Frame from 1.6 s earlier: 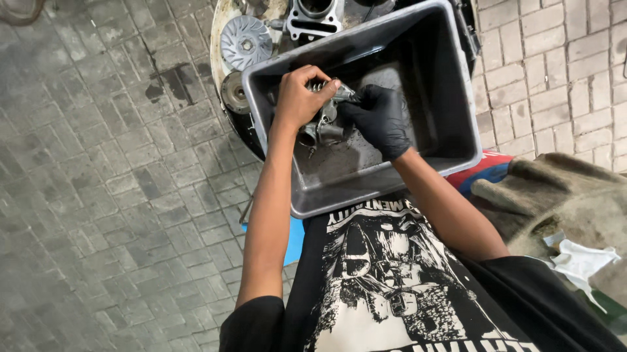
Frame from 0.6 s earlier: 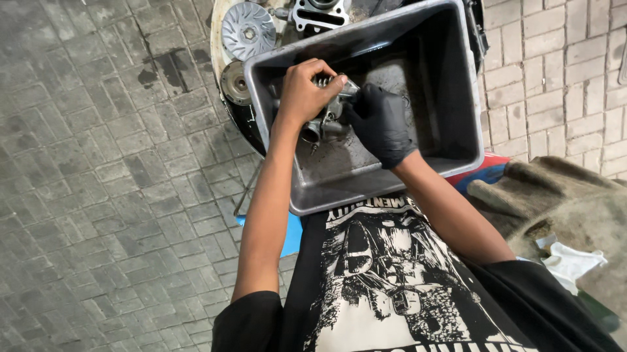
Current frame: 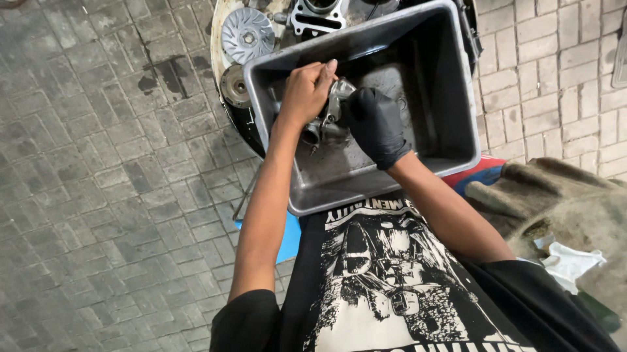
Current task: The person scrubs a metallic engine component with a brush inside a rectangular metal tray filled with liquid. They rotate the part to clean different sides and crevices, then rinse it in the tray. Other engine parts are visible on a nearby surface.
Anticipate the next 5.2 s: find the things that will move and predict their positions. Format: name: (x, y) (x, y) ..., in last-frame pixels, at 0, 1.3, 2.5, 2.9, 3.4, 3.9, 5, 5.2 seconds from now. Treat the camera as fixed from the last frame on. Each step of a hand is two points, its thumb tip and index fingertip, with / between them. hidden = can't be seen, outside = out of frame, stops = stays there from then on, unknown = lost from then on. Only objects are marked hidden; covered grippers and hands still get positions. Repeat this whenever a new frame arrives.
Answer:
metal engine cylinder head: (326, 110) (332, 112) (338, 111) (339, 111) (347, 115) (343, 114) stops
left hand: (336, 64)/(337, 85) (338, 65)/(336, 83) (348, 63)/(344, 81) (350, 64)/(346, 84) (350, 66)/(349, 85) (353, 65)/(349, 86) (355, 64)/(352, 87) (350, 63)/(350, 86)
right hand: (352, 102)/(357, 106) (341, 115)/(351, 112) (354, 110)/(365, 112) (351, 119)/(358, 116) (374, 52)/(380, 53) (354, 115)/(366, 115) (357, 124)/(369, 126) (356, 110)/(368, 113)

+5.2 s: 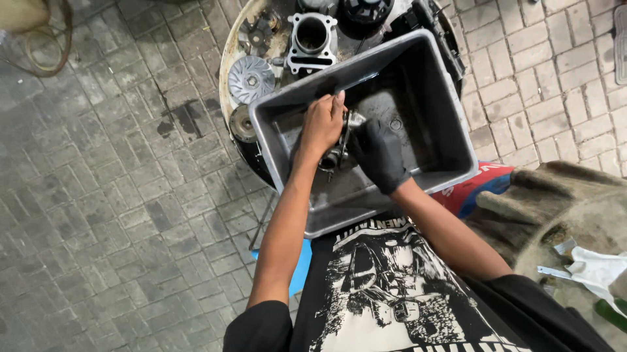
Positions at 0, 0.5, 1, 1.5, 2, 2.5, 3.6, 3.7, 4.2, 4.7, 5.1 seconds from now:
right hand: (353, 134)/(363, 135) (353, 151)/(361, 146) (377, 84)/(378, 78) (354, 112)/(359, 104) (351, 112)/(355, 104) (353, 113)/(356, 106) (355, 115)/(361, 116) (353, 111)/(358, 109) (375, 83)/(378, 84) (354, 111)/(357, 114) (352, 113)/(352, 112)

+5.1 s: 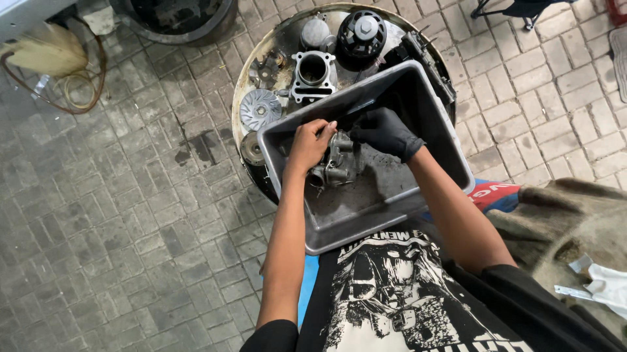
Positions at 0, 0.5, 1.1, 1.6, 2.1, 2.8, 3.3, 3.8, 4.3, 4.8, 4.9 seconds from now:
small dark scrub brush: (350, 131) (350, 132) (363, 142) (358, 147) (355, 146) (352, 143) (360, 150) (362, 152) (364, 153) (360, 143) (359, 141)
left hand: (336, 124)/(335, 135) (340, 124)/(338, 135) (338, 127)/(337, 130) (339, 129)/(334, 129) (337, 127)/(332, 131) (332, 125)/(329, 131) (343, 131)/(337, 131) (349, 132)/(341, 131) stops
right hand: (353, 134)/(353, 133) (352, 132)/(357, 137) (360, 141)/(362, 146) (354, 152)/(357, 151) (350, 138)/(352, 139) (352, 141)/(362, 150) (360, 153)/(364, 158) (358, 144)/(363, 148) (363, 155)/(367, 159) (359, 151)/(361, 153) (359, 143)/(361, 145)

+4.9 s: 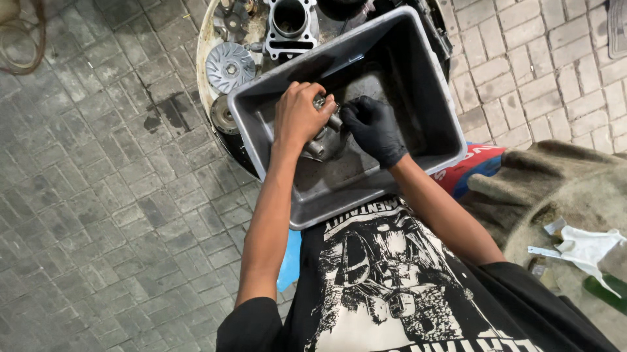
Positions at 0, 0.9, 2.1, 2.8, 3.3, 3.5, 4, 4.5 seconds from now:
right hand: (342, 110)/(344, 111) (348, 123)/(352, 126) (348, 117)/(350, 122) (351, 117)/(350, 124) (351, 109)/(349, 115) (351, 107)/(349, 115) (356, 87)/(356, 85) (358, 79)/(357, 77)

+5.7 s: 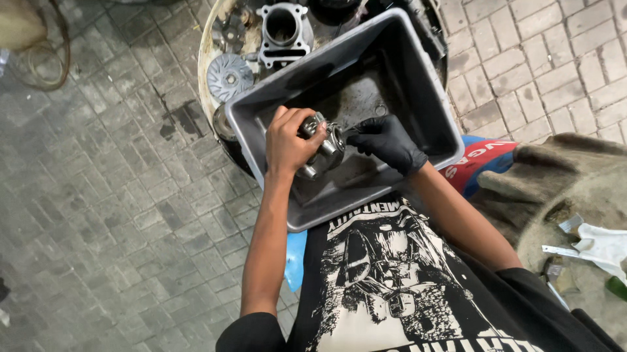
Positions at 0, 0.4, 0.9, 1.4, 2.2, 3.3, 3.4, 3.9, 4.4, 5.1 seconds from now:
metal engine cylinder head: (319, 145) (319, 156) (313, 135) (308, 124) stops
small dark scrub brush: (351, 131) (343, 148) (332, 130) (334, 121) hidden hidden (340, 129) hidden hidden (338, 125)
left hand: (324, 126)/(315, 115) (320, 143)/(311, 135) (306, 129)/(302, 117) (317, 137)/(298, 106) (328, 145)/(319, 104) (328, 145)/(319, 105) (328, 147)/(320, 105) (328, 145)/(319, 105) (325, 141)/(315, 101) (322, 135)/(311, 96)
right hand: (347, 138)/(350, 137) (339, 152)/(341, 157) (329, 135)/(332, 136) (332, 126)/(334, 129) (334, 119)/(340, 127) (338, 120)/(342, 126) (333, 133)/(340, 136) (335, 120)/(342, 128) (331, 121)/(337, 127) (333, 127)/(338, 130)

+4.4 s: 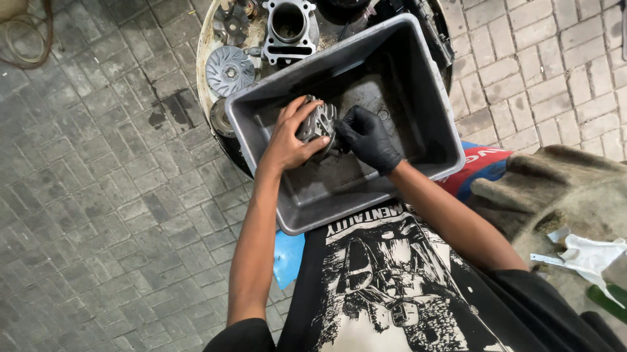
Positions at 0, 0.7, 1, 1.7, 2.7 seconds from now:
left hand: (329, 145)/(321, 103) (326, 138)/(317, 98) (324, 132)/(315, 95) (327, 139)/(318, 98) (327, 141)/(317, 99)
right hand: (336, 124)/(341, 130) (337, 130)/(342, 134) (348, 130)/(350, 121) (337, 121)/(340, 123) (344, 134)/(344, 137)

